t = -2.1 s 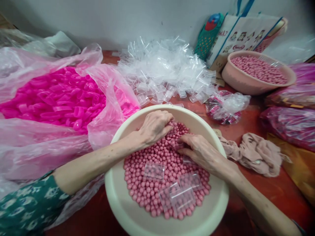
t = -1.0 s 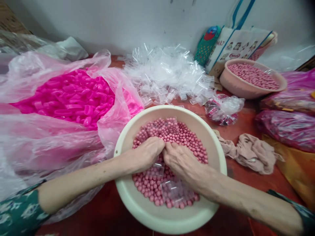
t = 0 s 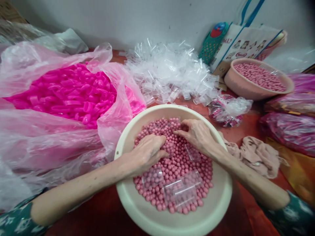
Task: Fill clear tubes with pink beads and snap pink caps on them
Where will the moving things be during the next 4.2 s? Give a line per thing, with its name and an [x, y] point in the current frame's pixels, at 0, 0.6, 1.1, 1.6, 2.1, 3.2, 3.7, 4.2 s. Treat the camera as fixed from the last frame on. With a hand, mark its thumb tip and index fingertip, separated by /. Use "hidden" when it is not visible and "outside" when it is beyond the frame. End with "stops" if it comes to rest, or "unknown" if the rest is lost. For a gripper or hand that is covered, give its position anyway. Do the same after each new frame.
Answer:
clear plastic tube: [165, 149] [168, 148] [169, 149] [170, 149] [166, 146] [179, 142] [183, 127] [181, 130]
left hand: [169, 154]/[159, 154] [169, 151]/[156, 152] [167, 141]/[174, 142] [171, 143]/[166, 146] [162, 137]/[163, 140] [175, 141]/[181, 146] [164, 140]/[185, 136] unknown
right hand: [176, 131]/[182, 132] [183, 138]/[188, 140] [182, 140]/[182, 143] [179, 144]/[178, 146] [181, 134]/[181, 135] [185, 144]/[186, 146] [186, 129]/[184, 126] [206, 163]/[189, 153]

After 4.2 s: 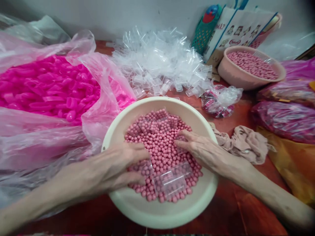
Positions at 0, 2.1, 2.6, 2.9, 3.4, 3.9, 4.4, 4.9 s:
clear plastic tube: hidden [154, 156] [158, 155] [161, 154] [164, 153] [153, 149] [155, 149] [156, 150]
clear plastic tube: [181, 144] hidden hidden hidden [183, 146] [182, 138] [180, 144] [173, 148]
right hand: [195, 153]/[179, 145] [184, 160]/[175, 156] [188, 161]/[175, 149] [179, 165]/[167, 158] [183, 147]/[181, 151] [176, 143]/[180, 143] [185, 143]/[188, 148] [180, 148]/[179, 150]

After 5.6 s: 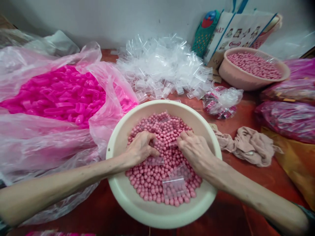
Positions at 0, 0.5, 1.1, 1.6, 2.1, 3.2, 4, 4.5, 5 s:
clear plastic tube: [155, 142] [157, 145] [144, 132] hidden hidden hidden hidden hidden hidden
clear plastic tube: [173, 145] [170, 144] [168, 143] [174, 144] [168, 143] [165, 152] [167, 138] [163, 129] hidden
left hand: [159, 152]/[151, 150] [161, 154]/[160, 149] [142, 137]/[142, 136] [139, 139]/[145, 142] [155, 149]/[156, 155] [169, 163]/[171, 160] [166, 145]/[167, 137] unknown
right hand: [184, 145]/[182, 148] [175, 148]/[178, 151] [172, 149]/[170, 149] [176, 151]/[177, 154] [181, 148]/[178, 152] [170, 148]/[163, 152] [171, 139]/[175, 144] [164, 135]/[167, 137] [167, 164]/[168, 156]

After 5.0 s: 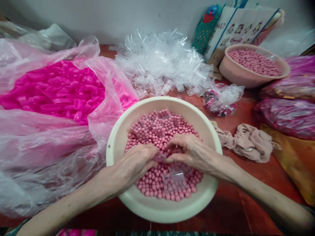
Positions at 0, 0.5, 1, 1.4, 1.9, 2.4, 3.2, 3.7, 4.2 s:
clear plastic tube: [160, 158] [183, 146] [165, 153] [164, 149] [167, 153] [164, 150] [149, 132] [156, 128] hidden
clear plastic tube: [174, 182] [174, 182] [174, 182] [174, 182] [174, 182] [174, 182] [174, 182] [174, 182] [174, 149]
left hand: [151, 164]/[158, 156] [144, 165]/[156, 155] [158, 160]/[154, 159] [166, 157]/[165, 148] [168, 157]/[168, 160] [164, 155]/[163, 159] [142, 138]/[146, 135] [145, 142]/[143, 149] [137, 167]/[153, 156]
right hand: [168, 160]/[168, 152] [198, 148]/[186, 152] [176, 155]/[176, 157] [169, 159]/[168, 153] [169, 161]/[166, 156] [173, 156]/[167, 150] [157, 139]/[152, 139] [163, 138]/[158, 134] [189, 163]/[176, 156]

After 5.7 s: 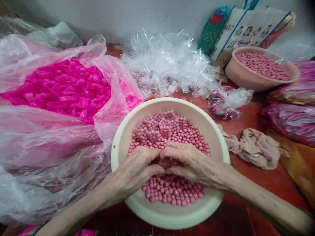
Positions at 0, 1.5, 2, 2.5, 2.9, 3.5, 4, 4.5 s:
clear plastic tube: [165, 162] [158, 156] [147, 144] [145, 143] [146, 143] [146, 143] [146, 143] hidden
clear plastic tube: [187, 173] [187, 173] [176, 158] [179, 154] [179, 153] [179, 151] [186, 159] [172, 159]
right hand: [170, 167]/[164, 167] [172, 141]/[168, 144] [183, 162]/[176, 157] [189, 159]/[182, 160] [193, 169]/[175, 160] [177, 156]/[176, 151] [191, 162]/[191, 167] [173, 175]/[170, 168]

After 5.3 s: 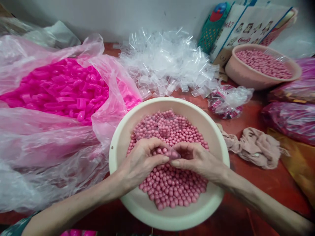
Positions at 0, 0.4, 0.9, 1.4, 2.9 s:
clear plastic tube: [170, 154] [169, 158] [169, 162] [173, 163] [138, 143]
left hand: [172, 158]/[176, 155] [154, 168]/[163, 162] [165, 172]/[169, 160] [174, 168]/[174, 173] [128, 152]/[133, 156]
right hand: [171, 166]/[168, 160] [192, 169]/[178, 158] [176, 168]/[178, 170] [174, 172]/[171, 160] [173, 176]/[165, 174]

